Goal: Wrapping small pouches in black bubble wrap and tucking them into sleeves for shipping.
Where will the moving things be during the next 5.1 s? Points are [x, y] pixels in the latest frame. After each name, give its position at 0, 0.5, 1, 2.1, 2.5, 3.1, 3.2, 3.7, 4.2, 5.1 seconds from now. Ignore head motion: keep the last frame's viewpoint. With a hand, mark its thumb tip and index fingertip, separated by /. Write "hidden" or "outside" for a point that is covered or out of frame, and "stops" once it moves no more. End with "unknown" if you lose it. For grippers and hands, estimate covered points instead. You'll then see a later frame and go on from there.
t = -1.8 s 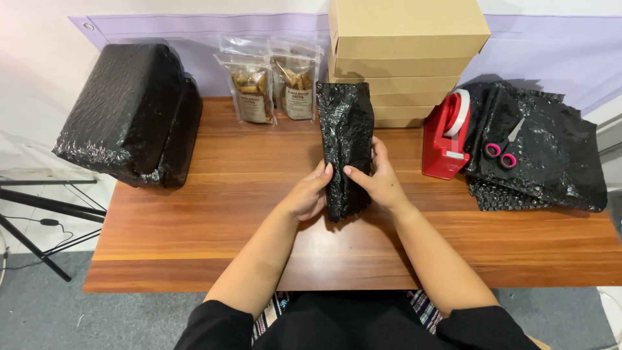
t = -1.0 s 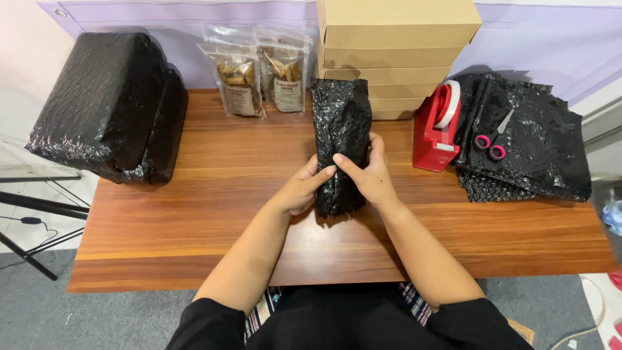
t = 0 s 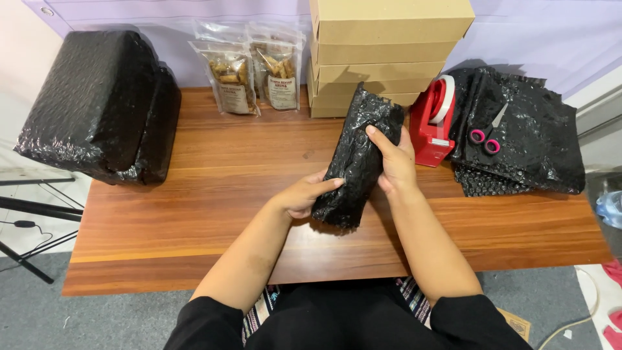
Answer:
pouch in black bubble wrap sleeve: [358, 157] [345, 145] [341, 144] [343, 148] [344, 148] [341, 146] [342, 146] [334, 143] [333, 136] [332, 136]
left hand: [342, 180]/[352, 170] [327, 174]/[336, 159] [325, 173]/[333, 154] [330, 176]/[337, 156] [330, 176]/[338, 156] [328, 172]/[336, 154] [328, 173]/[336, 156] [326, 168]/[333, 151] [324, 165]/[329, 146] [325, 161]/[330, 144]
right hand: [365, 125]/[382, 119] [459, 115]/[461, 119] [442, 132]/[443, 137] [442, 145]/[441, 147] [438, 148]/[436, 152] [416, 167]/[415, 169] [409, 166]/[408, 164] [339, 140]/[326, 108] [334, 123]/[326, 72] [316, 136]/[303, 87]

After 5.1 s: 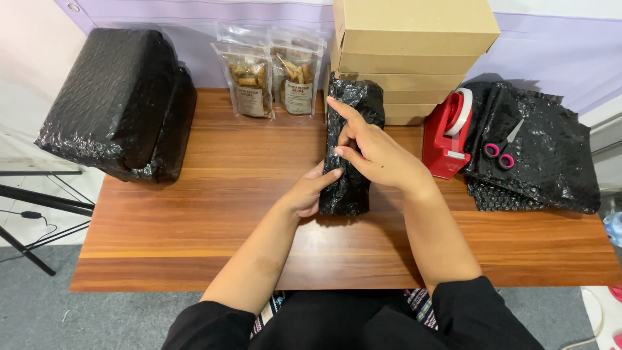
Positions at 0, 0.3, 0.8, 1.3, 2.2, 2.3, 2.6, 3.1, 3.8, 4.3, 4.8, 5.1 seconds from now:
pouch in black bubble wrap sleeve: [350, 146] [350, 146] [350, 146] [349, 145] [335, 134] [336, 134] [332, 144] [330, 139] [322, 157] [353, 117] [337, 103] [337, 102]
left hand: [342, 170]/[347, 154] [342, 170]/[347, 157] [344, 172]/[349, 156] [343, 170]/[347, 158] [329, 166]/[333, 148] [328, 167]/[333, 148] [304, 148]/[331, 142] [318, 150]/[329, 158] [303, 144]/[303, 138] [333, 166]/[329, 150] [307, 143]/[317, 136] [325, 160]/[321, 136]
right hand: [339, 147]/[330, 98] [337, 150]/[326, 103] [342, 155]/[329, 108] [345, 154]/[354, 106] [340, 140]/[383, 88] [341, 141]/[360, 98] [336, 148]/[347, 105] [321, 154]/[354, 99] [318, 160]/[329, 115] [361, 111]/[385, 85] [329, 153]/[366, 84] [329, 152]/[368, 81]

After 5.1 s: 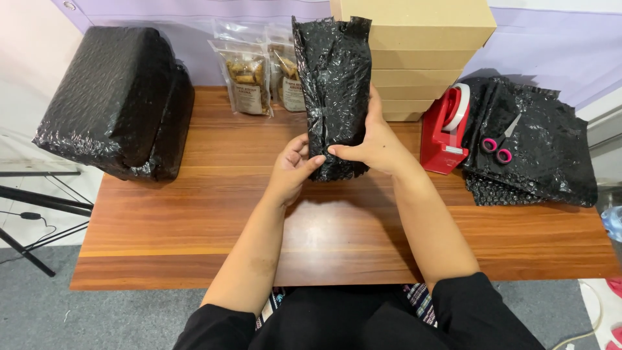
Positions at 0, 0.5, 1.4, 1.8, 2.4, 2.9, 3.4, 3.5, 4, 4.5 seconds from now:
pouch in black bubble wrap sleeve: [334, 98] [330, 97] [337, 88] [332, 88] [326, 104] [301, 162] [317, 179] stops
left hand: [323, 156]/[318, 133] [306, 146]/[308, 139] [322, 154]/[317, 148] [309, 144]/[311, 160] [313, 158]/[320, 146] [303, 198]/[309, 188] [313, 210]/[320, 204] stops
right hand: [327, 148]/[365, 77] [322, 153]/[370, 72] [323, 143]/[380, 67] [317, 146]/[372, 66] [315, 166]/[368, 82] [460, 146]/[470, 132] [462, 146]/[463, 145] [459, 145]/[461, 144] [451, 145]/[456, 143] [462, 149]/[466, 147]

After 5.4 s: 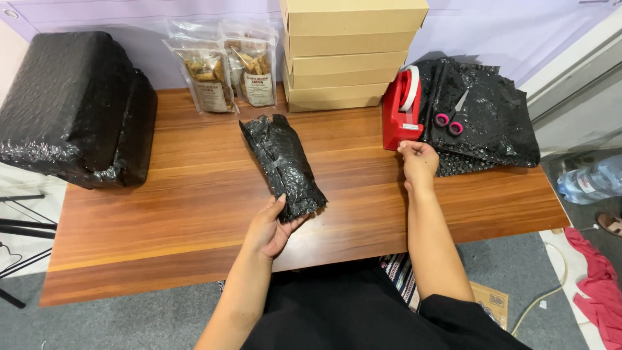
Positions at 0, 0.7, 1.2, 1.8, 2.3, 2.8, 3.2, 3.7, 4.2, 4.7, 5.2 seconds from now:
pouch in black bubble wrap sleeve: [284, 166] [294, 164] [295, 166] [293, 165] [293, 163] [289, 164] [287, 163] [287, 168] [288, 168] [299, 166] [316, 190]
left hand: [283, 195]/[288, 191] [295, 199]/[299, 192] [299, 203]/[302, 192] [299, 205]/[300, 192] [300, 204]/[301, 191] [296, 204]/[297, 190] [291, 202]/[293, 189] [292, 195]/[295, 191] [296, 197]/[297, 193] [272, 140]/[274, 148] [310, 151]/[305, 153]
right hand: [401, 145]/[404, 143] [330, 178]/[326, 160] [307, 191]/[297, 164] [299, 195]/[289, 166] [297, 197]/[286, 164] [299, 194]/[303, 156] [302, 185]/[315, 152] [299, 196]/[303, 161] [302, 200]/[303, 159] [313, 197]/[311, 151] [320, 152]/[327, 143]

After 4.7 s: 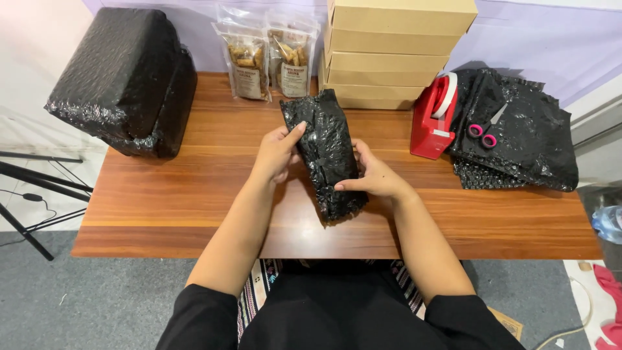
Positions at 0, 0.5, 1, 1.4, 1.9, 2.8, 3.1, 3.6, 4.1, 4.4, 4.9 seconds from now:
pouch in black bubble wrap sleeve: [326, 156] [339, 182] [339, 191] [339, 161] [335, 150] [345, 153] [354, 145] [351, 132] [353, 129] [359, 123] [354, 124]
left hand: [303, 127]/[304, 135] [338, 143]/[333, 144] [334, 143]/[331, 148] [321, 131]/[320, 132] [333, 143]/[332, 137] [339, 170]/[341, 161] [339, 163]/[341, 159] [332, 156]/[338, 147] [326, 156]/[333, 146] [322, 148]/[325, 143] [321, 151]/[321, 149]
right hand: [335, 187]/[340, 143] [348, 145]/[355, 137] [346, 145]/[350, 140] [342, 152]/[348, 139] [378, 130]/[347, 132] [363, 134]/[367, 132] [368, 130]/[372, 127] [351, 145]/[356, 136] [353, 145]/[359, 135] [357, 141]/[364, 131] [350, 143]/[359, 129]

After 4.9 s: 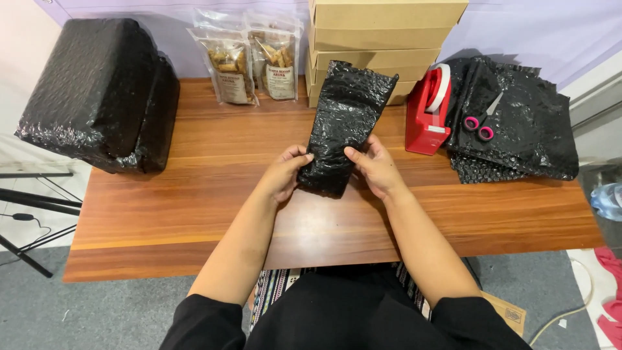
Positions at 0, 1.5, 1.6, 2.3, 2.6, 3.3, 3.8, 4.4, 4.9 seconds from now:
pouch in black bubble wrap sleeve: [345, 128] [307, 147] [278, 147] [224, 167] stops
scissors with pink and black handles: [483, 120] [483, 120] [483, 120] [483, 120] [483, 120] [483, 120] [486, 120] [515, 106] [425, 132]
left hand: [312, 158]/[312, 155] [300, 157]/[296, 137] [269, 154]/[263, 142] [214, 165]/[176, 157] [302, 172]/[302, 140] [337, 194]/[330, 165] [351, 162]/[346, 142] [464, 160]/[468, 146] [444, 129]/[449, 125]
right hand: [342, 150]/[350, 134] [319, 174]/[326, 146] [320, 177]/[326, 141] [317, 176]/[319, 150] [317, 173]/[317, 156] [486, 110]/[492, 102] [481, 126]/[498, 112] [515, 118]/[521, 111] [488, 138]/[486, 121]

